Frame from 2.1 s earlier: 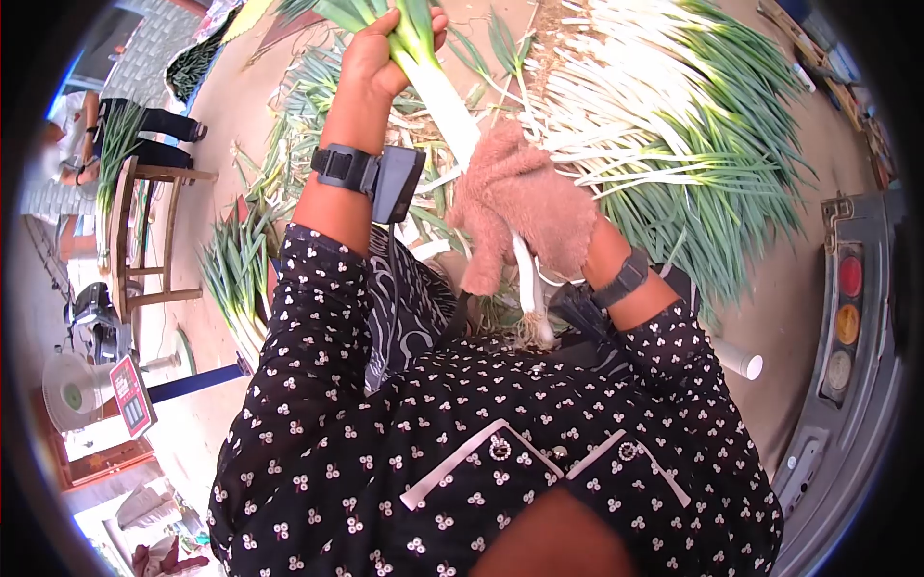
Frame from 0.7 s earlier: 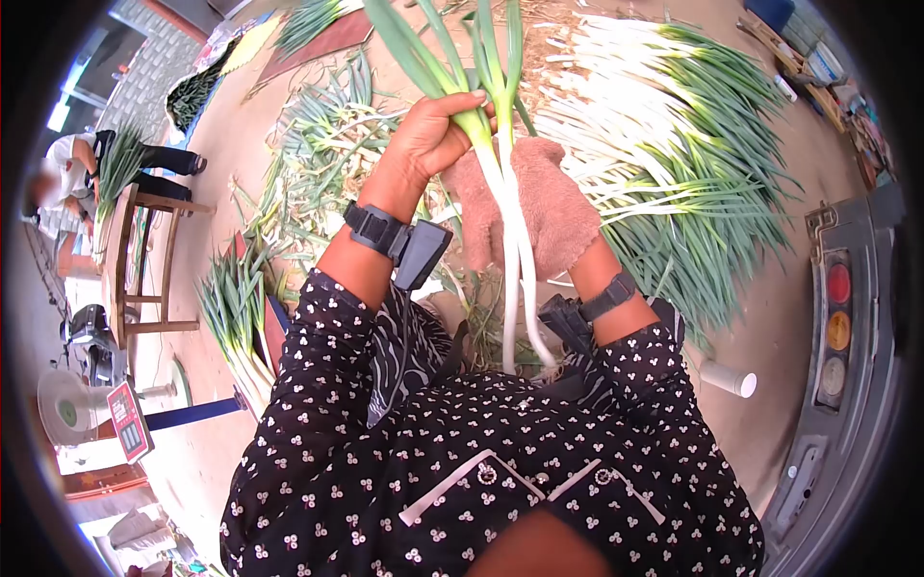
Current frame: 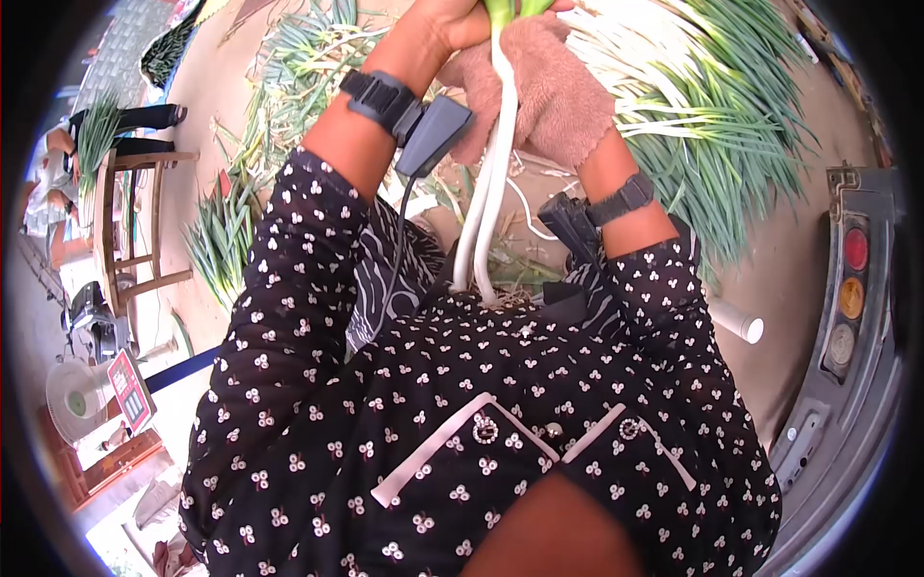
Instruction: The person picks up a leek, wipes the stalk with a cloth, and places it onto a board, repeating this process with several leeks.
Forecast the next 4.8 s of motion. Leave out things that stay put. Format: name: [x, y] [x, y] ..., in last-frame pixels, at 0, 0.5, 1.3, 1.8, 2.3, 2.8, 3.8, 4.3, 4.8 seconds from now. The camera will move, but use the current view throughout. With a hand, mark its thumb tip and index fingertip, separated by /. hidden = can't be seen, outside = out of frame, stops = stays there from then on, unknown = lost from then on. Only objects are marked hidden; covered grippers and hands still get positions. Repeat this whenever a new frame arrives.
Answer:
pink fluffy cloth: [541, 94] [484, 154] [269, 289] [242, 281] [246, 295] [248, 300] [246, 321] [209, 279] [578, 74]
small bunch of leeks: [502, 58] [423, 54] [141, 277] [221, 309] [225, 326] [208, 325] hidden hidden hidden
left hand: outside outside [140, 270]/[134, 269] [230, 319]/[226, 316] [231, 335]/[230, 333] [211, 332]/[209, 331] [228, 340]/[226, 335] [239, 211]/[238, 200] [523, 1]/outside
right hand: [488, 98]/[485, 78] [451, 168]/[433, 151] [255, 290]/[256, 281] [228, 275]/[239, 275] [230, 283]/[242, 284] [229, 282]/[240, 287] [224, 306]/[228, 327] [181, 241]/[193, 270] [546, 15]/[511, 46]

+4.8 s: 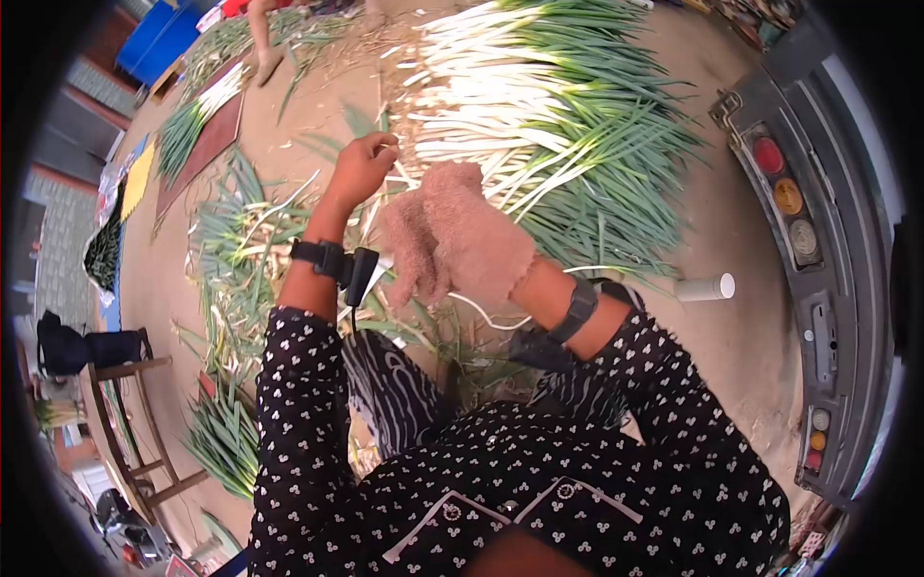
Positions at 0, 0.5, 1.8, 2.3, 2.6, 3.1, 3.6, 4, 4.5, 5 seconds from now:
pink fluffy cloth: [456, 238] [540, 195] [559, 198] [478, 176] [348, 270] [240, 519] [276, 550] [275, 525] [294, 509] [299, 498]
small bunch of leeks: hidden hidden hidden [418, 111] [318, 296] [201, 519] [204, 556] [205, 498] [165, 518] [273, 520]
left hand: [392, 150]/[393, 145] [544, 188]/[534, 170] [511, 121]/[509, 117] [398, 144]/[404, 141] [338, 345]/[361, 349] [163, 517]/[171, 493] [169, 544]/[176, 543] [231, 501]/[232, 499] [185, 525]/[183, 527] [294, 532]/[294, 531]
right hand: [411, 206]/[399, 237] [530, 206]/[522, 205] [544, 218]/[537, 215] [468, 168]/[472, 175] [300, 309]/[295, 286] [269, 537]/[243, 533] [293, 567]/[261, 553] [297, 543]/[276, 535] [292, 521]/[289, 514] [306, 506]/[297, 505]

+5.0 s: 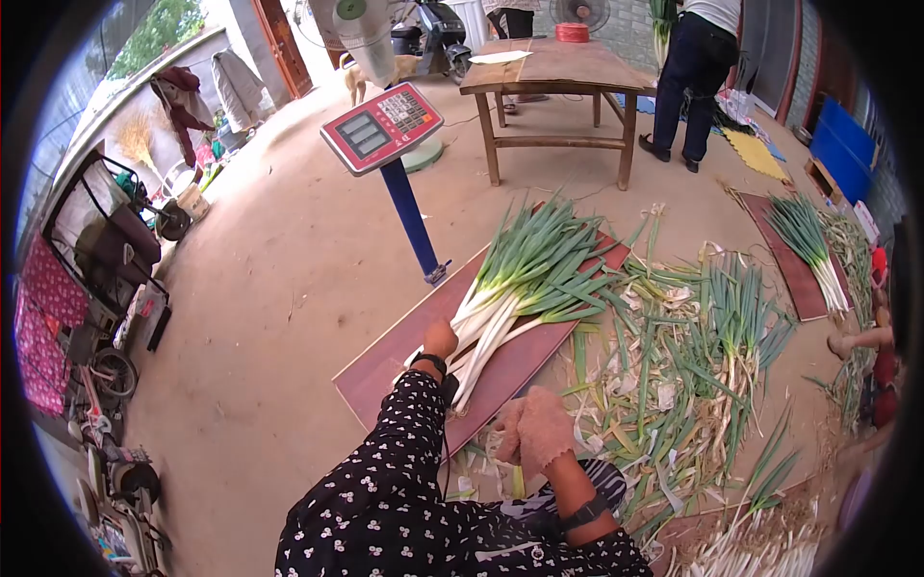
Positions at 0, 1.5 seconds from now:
pink fluffy cloth: [534, 430] [548, 452]
small bunch of leeks: [468, 306] [428, 313]
left hand: [448, 330]/[447, 325] [401, 349]/[392, 339]
right hand: [521, 432]/[523, 417] [523, 444]/[539, 434]

